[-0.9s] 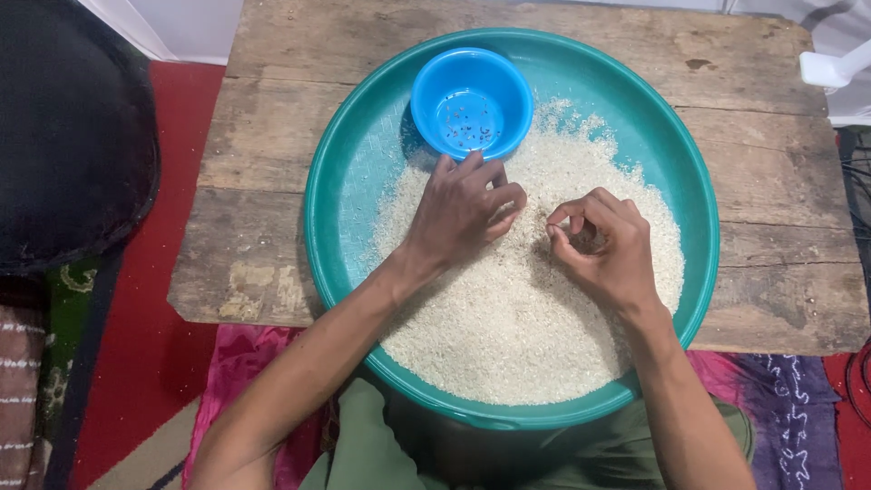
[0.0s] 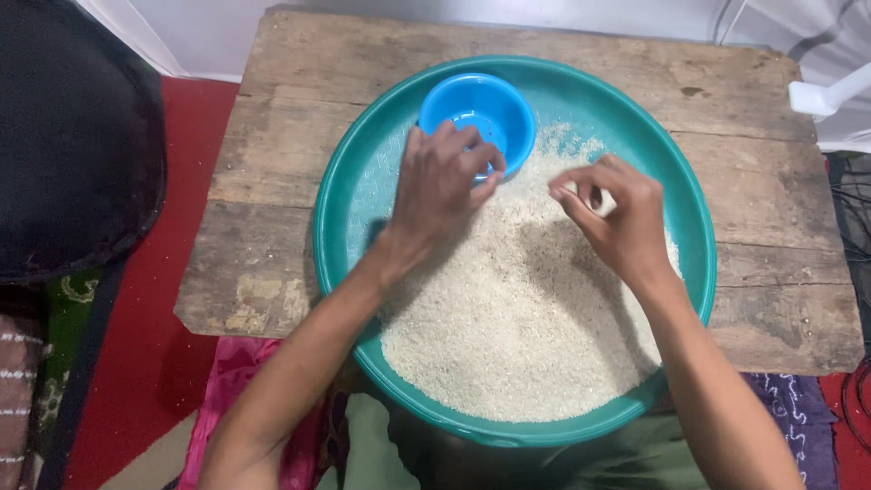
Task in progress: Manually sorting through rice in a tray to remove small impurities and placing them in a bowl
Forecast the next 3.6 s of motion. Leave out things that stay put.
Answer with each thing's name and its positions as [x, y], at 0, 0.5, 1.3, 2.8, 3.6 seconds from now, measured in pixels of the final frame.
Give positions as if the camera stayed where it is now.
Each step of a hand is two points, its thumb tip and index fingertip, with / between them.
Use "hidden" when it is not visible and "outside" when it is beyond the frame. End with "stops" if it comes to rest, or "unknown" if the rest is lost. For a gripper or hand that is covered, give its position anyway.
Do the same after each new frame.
left hand: [499, 176]/[497, 168] [501, 180]/[505, 169] [525, 260]/[531, 256] [515, 245]/[518, 236] [517, 236]/[520, 230]
right hand: [553, 194]/[555, 183] [543, 151]/[546, 144] [569, 243]/[561, 227] [532, 277]/[529, 259] [539, 272]/[536, 258]

